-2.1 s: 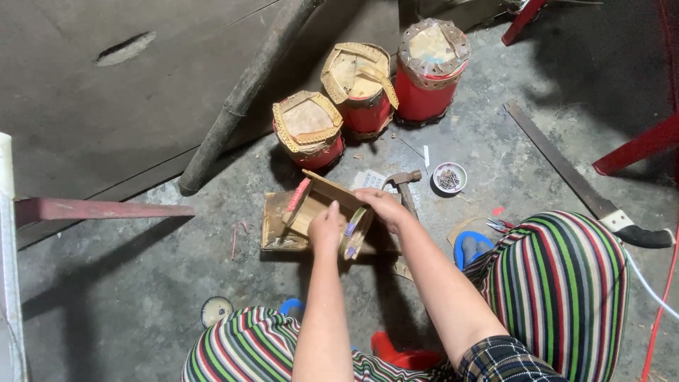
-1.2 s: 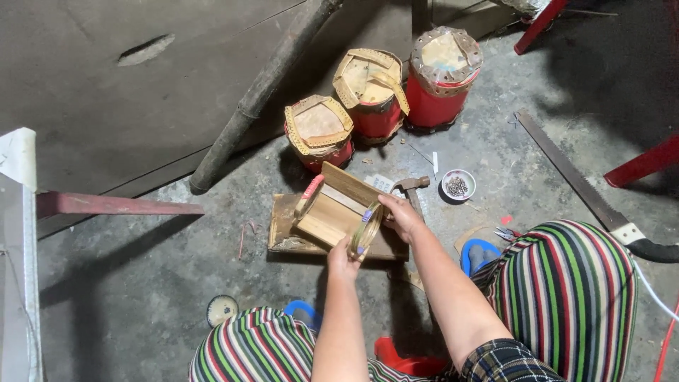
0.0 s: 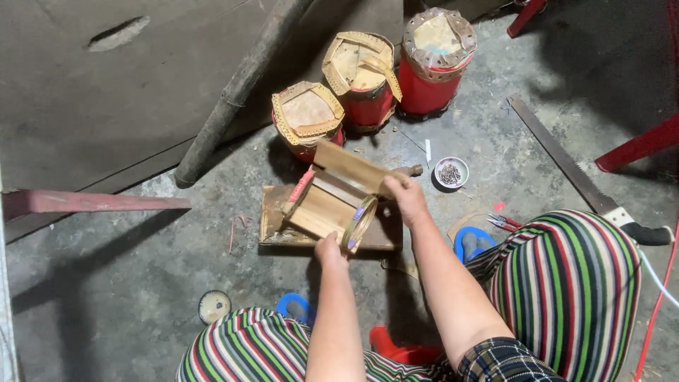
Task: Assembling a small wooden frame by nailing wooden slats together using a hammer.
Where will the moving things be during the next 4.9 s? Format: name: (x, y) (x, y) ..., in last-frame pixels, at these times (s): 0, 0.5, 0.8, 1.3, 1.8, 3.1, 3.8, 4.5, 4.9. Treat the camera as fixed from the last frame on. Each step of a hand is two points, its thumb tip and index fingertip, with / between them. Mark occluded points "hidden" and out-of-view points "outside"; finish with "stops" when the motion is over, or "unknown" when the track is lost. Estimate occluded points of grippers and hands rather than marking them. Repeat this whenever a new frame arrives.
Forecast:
wooden slat frame with two bamboo hoops: (328, 210) (327, 209) (326, 209) (323, 207) (324, 207) (320, 207) (342, 203) (329, 215) (329, 211)
flat wooden slat: (353, 169) (416, 186) (407, 189) (408, 201) (401, 205) (423, 193) (417, 197) stops
left hand: (336, 228)/(328, 234) (326, 230)/(312, 241) (318, 225)/(312, 235) (325, 224)/(323, 238) (325, 225)/(328, 240) (299, 205)/(291, 196) (314, 191)/(305, 180) (307, 223)/(293, 223) (341, 228)/(332, 230)
right hand: (385, 176)/(390, 171) (451, 190)/(447, 195) (444, 183)/(444, 190) (441, 190)/(442, 196) (434, 197)/(433, 203) (414, 204)/(415, 204) (384, 226)/(401, 200) (380, 229)/(398, 200) (376, 221)/(383, 196)

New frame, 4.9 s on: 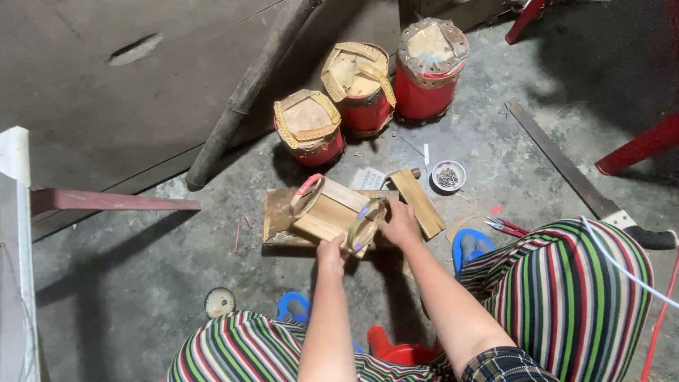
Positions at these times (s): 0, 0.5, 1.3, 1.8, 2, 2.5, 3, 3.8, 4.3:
wooden slat frame with two bamboo hoops: (332, 215) (320, 212) (310, 222) (318, 213) (318, 210) (325, 208) (321, 211) (318, 211) (323, 204)
flat wooden slat: (418, 203) (418, 203) (416, 201) (407, 181) (367, 191) (351, 196) stops
left hand: (344, 232)/(335, 234) (318, 229)/(310, 230) (308, 238)/(304, 238) (313, 230)/(306, 229) (312, 229)/(306, 229) (319, 229)/(310, 224) (316, 231)/(306, 224) (309, 232)/(304, 227) (316, 228)/(308, 220)
right hand: (376, 225)/(384, 200) (357, 238)/(363, 233) (420, 223)/(436, 211) (410, 200)/(414, 198) (376, 211)/(381, 204) (371, 218)/(366, 202) (369, 220)/(361, 204) (369, 218)/(363, 206) (374, 223)/(363, 201)

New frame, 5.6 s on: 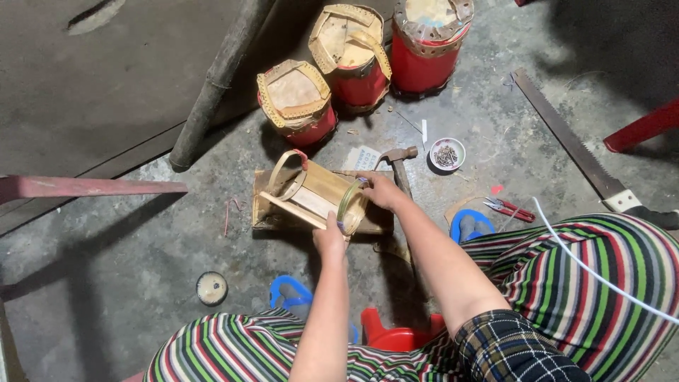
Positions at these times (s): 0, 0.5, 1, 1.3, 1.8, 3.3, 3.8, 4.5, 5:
left hand: (331, 214)/(325, 229) (351, 211)/(329, 219) (343, 208)/(329, 219) (339, 212)/(331, 213) stops
right hand: (367, 192)/(355, 174) (366, 198)/(364, 181) (440, 177)/(441, 171) (457, 174)/(444, 161) (459, 164)/(449, 155) (446, 177)/(443, 171) (445, 166)/(446, 163) (458, 153)/(452, 154) (455, 156)/(456, 153)

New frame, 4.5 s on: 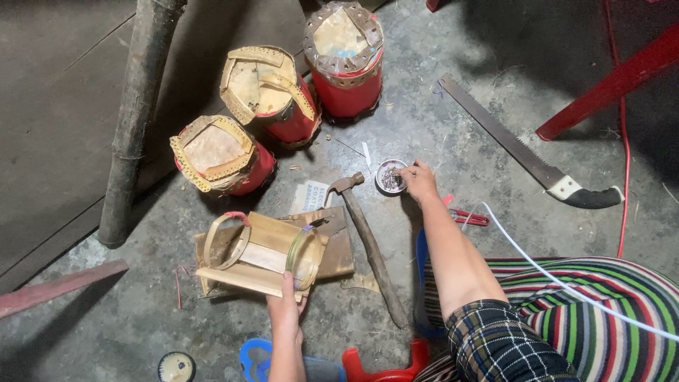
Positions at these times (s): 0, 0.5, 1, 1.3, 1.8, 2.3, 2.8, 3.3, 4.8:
right hand: (403, 170)/(398, 172) (401, 174)/(402, 170) (398, 173)/(401, 161) (398, 184)/(392, 184) (403, 182)/(399, 184) (396, 196)/(394, 183) (401, 199)/(400, 183) (398, 199)/(392, 188) (401, 165)/(401, 165)

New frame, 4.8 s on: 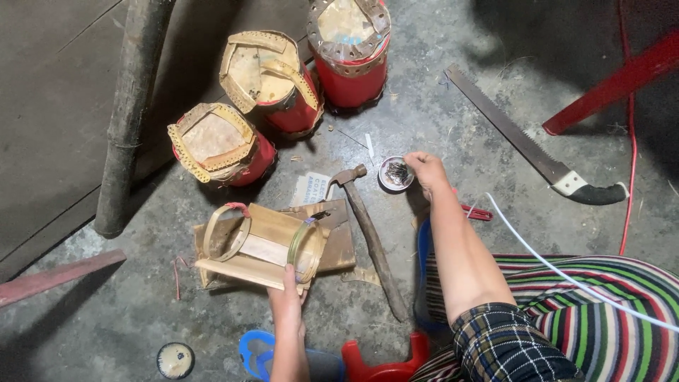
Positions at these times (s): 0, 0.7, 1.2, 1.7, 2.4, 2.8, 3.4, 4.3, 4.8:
small metal nail: (404, 160) (347, 222) (326, 240) (328, 235) (389, 190) hidden hidden hidden hidden
left hand: (288, 266)/(279, 262) (294, 260)/(283, 274) (299, 256)/(285, 270) (300, 258)/(284, 270) (294, 259)/(284, 273) (290, 259)/(283, 273) stops
right hand: (403, 159)/(403, 159) (350, 219)/(352, 218) (328, 241)/(327, 239) (331, 235)/(330, 235) (393, 187)/(395, 182) (405, 184)/(403, 168) (413, 171)/(410, 176) (409, 184)/(402, 166) (403, 183)/(400, 182)

